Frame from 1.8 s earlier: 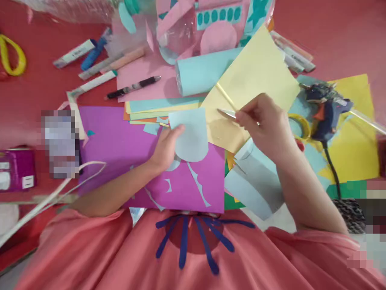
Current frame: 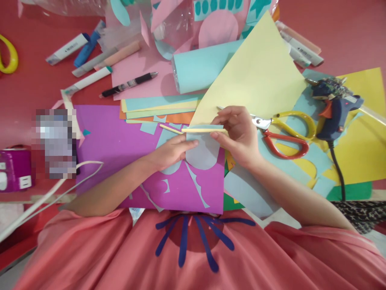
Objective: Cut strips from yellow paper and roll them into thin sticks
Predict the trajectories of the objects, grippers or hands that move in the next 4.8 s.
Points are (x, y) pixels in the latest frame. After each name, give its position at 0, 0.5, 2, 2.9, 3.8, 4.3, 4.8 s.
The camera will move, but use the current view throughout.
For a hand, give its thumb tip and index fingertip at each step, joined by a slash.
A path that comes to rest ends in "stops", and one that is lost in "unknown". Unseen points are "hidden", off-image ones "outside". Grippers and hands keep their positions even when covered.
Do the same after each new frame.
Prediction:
thin yellow paper stick: (204, 130) (206, 130) (199, 138) (201, 135) (202, 133) (202, 132) (197, 140)
rounded light blue paper cutout: (203, 147) (202, 149) (199, 155) (197, 153) (197, 152) (197, 151) (197, 156)
left hand: (206, 143)/(208, 141) (210, 147)/(212, 143) (204, 143)/(194, 123) (197, 140)/(194, 136) (195, 137)/(188, 136) (198, 138)/(181, 132) (203, 147)/(192, 125)
right hand: (210, 133)/(218, 118) (209, 132)/(218, 118) (202, 141)/(202, 140) (206, 137)/(208, 137) (207, 136)/(210, 137) (209, 135)/(210, 137) (203, 143)/(204, 142)

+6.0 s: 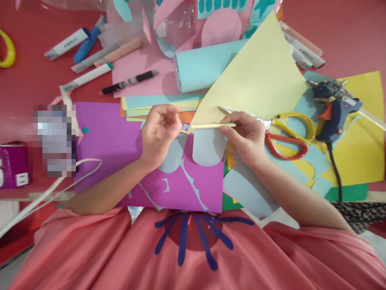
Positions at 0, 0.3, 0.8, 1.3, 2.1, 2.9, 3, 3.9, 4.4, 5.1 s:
thin yellow paper stick: (213, 126) (211, 129) (203, 138) (199, 137) (197, 132) (202, 138) (202, 138) (203, 138) (204, 140) hidden
rounded light blue paper cutout: (209, 145) (207, 147) (201, 154) (198, 154) (196, 151) (200, 157) (200, 157) (200, 159) (199, 159) (151, 144)
left hand: (182, 126)/(179, 114) (180, 122)/(180, 114) (203, 146)/(198, 139) (197, 140)/(195, 142) (196, 135)/(189, 140) (200, 141)/(203, 137) (200, 141)/(203, 139) (200, 148)/(203, 139) (196, 137)/(199, 133) (170, 138)/(173, 121)
right hand: (219, 127)/(221, 129) (217, 129)/(217, 131) (209, 139)/(206, 139) (208, 139)/(203, 139) (212, 136)/(216, 129) (205, 142)/(201, 139) (204, 142)/(201, 138) (205, 140)/(205, 141) (202, 141)/(205, 143) (285, 130)/(287, 149)

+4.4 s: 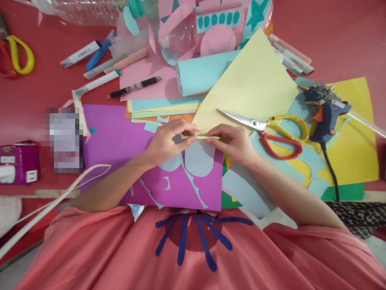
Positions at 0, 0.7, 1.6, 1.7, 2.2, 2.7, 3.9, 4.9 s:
large pale yellow paper sheet: (247, 85) (247, 85) (247, 85) (247, 85) (243, 88) (185, 47) (295, 149) (219, 159)
scissors with red and yellow handles: (267, 128) (267, 128) (261, 125) (261, 126) (263, 126) (267, 124) (276, 125) (276, 125)
thin yellow paper stick: (203, 138) hidden (135, 115) stops
rounded light blue paper cutout: (199, 157) (153, 144) (136, 132) stops
thin yellow paper stick: (165, 125) (165, 125) (179, 130) (180, 130) (185, 132) (139, 126) (151, 154) (151, 154)
rounded light blue paper cutout: (171, 162) (171, 162) (151, 115) (158, 114) (155, 113) (133, 139) (130, 147) (130, 147)
left hand: (195, 136)/(198, 133) (172, 138)/(175, 123) (178, 128)/(185, 121) (192, 123)/(199, 117) (200, 109)/(197, 106) (143, 81)/(126, 94) (147, 120)/(140, 134) (155, 132)/(144, 149)
right hand: (201, 140)/(204, 142) (277, 129)/(281, 148) (245, 128)/(242, 120) (246, 126)/(241, 119) (249, 126)/(242, 122) (256, 124)/(248, 118) (326, 116)/(315, 121) (242, 125)/(237, 115)

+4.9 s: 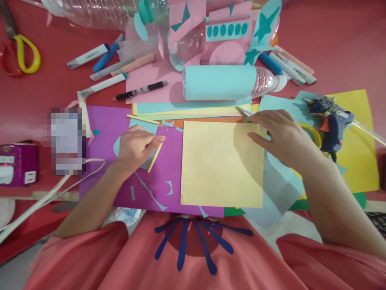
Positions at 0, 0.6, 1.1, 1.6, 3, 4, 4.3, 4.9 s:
large pale yellow paper sheet: (223, 164) (215, 169) (206, 160) stops
left hand: (161, 136)/(148, 152) (178, 133)/(171, 143) (204, 187)/(218, 168) (200, 173)/(216, 158) (201, 168)/(210, 143) (203, 167)/(208, 141) (204, 165)/(204, 139) (201, 161)/(203, 140)
right hand: (247, 132)/(242, 121) (237, 136)/(241, 133) (236, 125)/(229, 123) (236, 133)/(218, 135) (224, 144)/(213, 138) (216, 151)/(205, 143) (214, 147)/(206, 143) (220, 145)/(210, 144)

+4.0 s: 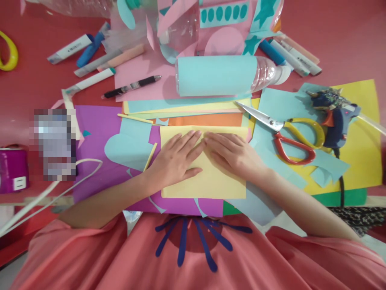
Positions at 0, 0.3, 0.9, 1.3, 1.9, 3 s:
left hand: (200, 167)/(205, 140) (202, 165)/(201, 137) (198, 161)/(200, 139) (189, 158)/(191, 139) (173, 155)/(175, 137) (168, 151)/(171, 134)
right hand: (214, 151)/(202, 142) (211, 146)/(203, 141) (218, 144)/(207, 143) (238, 143)/(228, 142) (246, 143)/(238, 136) (243, 143)/(234, 133)

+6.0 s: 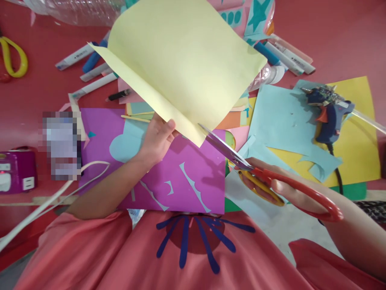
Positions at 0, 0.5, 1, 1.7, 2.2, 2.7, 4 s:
large pale yellow paper sheet: (184, 64) (189, 67) (190, 68) (190, 69) (199, 76) (197, 78) (202, 84)
scissors with red and yellow handles: hidden hidden (245, 169) (243, 169) (243, 172) (243, 175) (236, 174)
left hand: (176, 120)/(181, 108) (177, 120)/(180, 112) (176, 122)/(182, 114) (179, 121)/(178, 117) (186, 131)/(176, 126) (193, 132)/(181, 139) (196, 144)/(184, 143)

